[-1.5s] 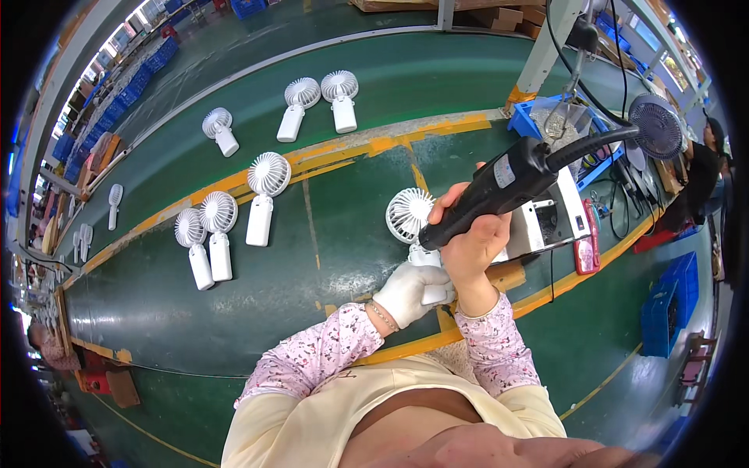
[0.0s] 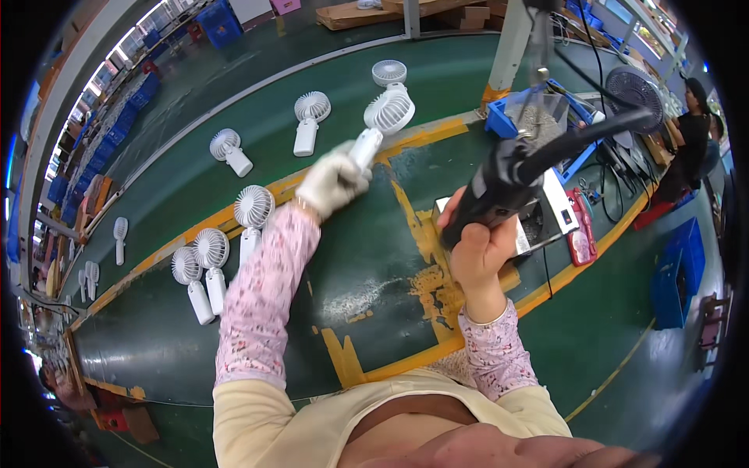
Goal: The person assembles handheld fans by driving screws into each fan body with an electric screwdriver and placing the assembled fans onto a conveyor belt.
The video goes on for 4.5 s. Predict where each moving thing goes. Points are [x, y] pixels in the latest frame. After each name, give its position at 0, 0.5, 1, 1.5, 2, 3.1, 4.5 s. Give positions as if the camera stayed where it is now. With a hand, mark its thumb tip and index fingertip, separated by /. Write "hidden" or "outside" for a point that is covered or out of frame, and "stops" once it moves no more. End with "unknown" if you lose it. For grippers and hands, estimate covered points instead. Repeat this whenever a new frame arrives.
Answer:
black electric screwdriver: [491, 193] [473, 199] [434, 214] [477, 191] [458, 208] [454, 211] [466, 196]
white handheld fan: [379, 126] [380, 266] [380, 269] [384, 269] [388, 269] [408, 156] [438, 97]
white handheld fan: [309, 122] [309, 122] [309, 122] [309, 122] [309, 122] [309, 122] [384, 268]
left hand: [353, 175]/[366, 147] [421, 280]/[420, 276] [421, 278]/[417, 264] [409, 271]/[416, 267] [442, 313]/[444, 296] [414, 181]/[405, 164] [426, 290]/[425, 281]
right hand: [465, 220]/[470, 182] [471, 233]/[457, 178] [426, 253]/[420, 203] [448, 219]/[470, 179] [458, 249]/[445, 183] [446, 254]/[438, 195] [438, 227]/[447, 183]

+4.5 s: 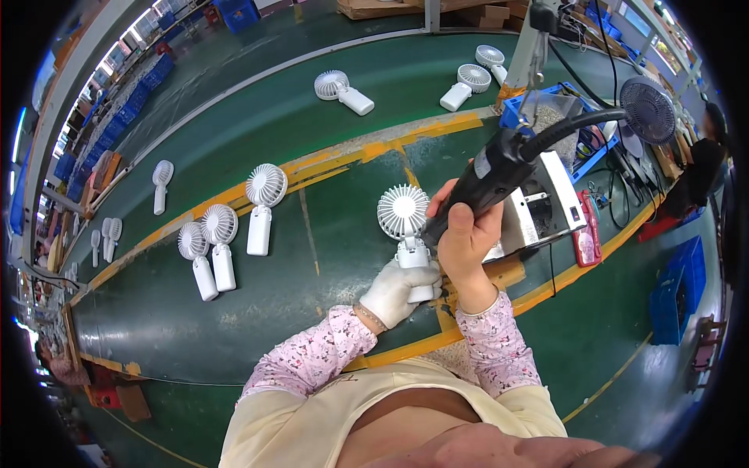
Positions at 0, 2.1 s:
black electric screwdriver: [486, 181] [462, 188]
white handheld fan: [408, 238] [428, 144]
left hand: [437, 275]/[436, 267] [433, 185]/[432, 183]
right hand: [458, 208]/[467, 169] [422, 232]/[444, 203]

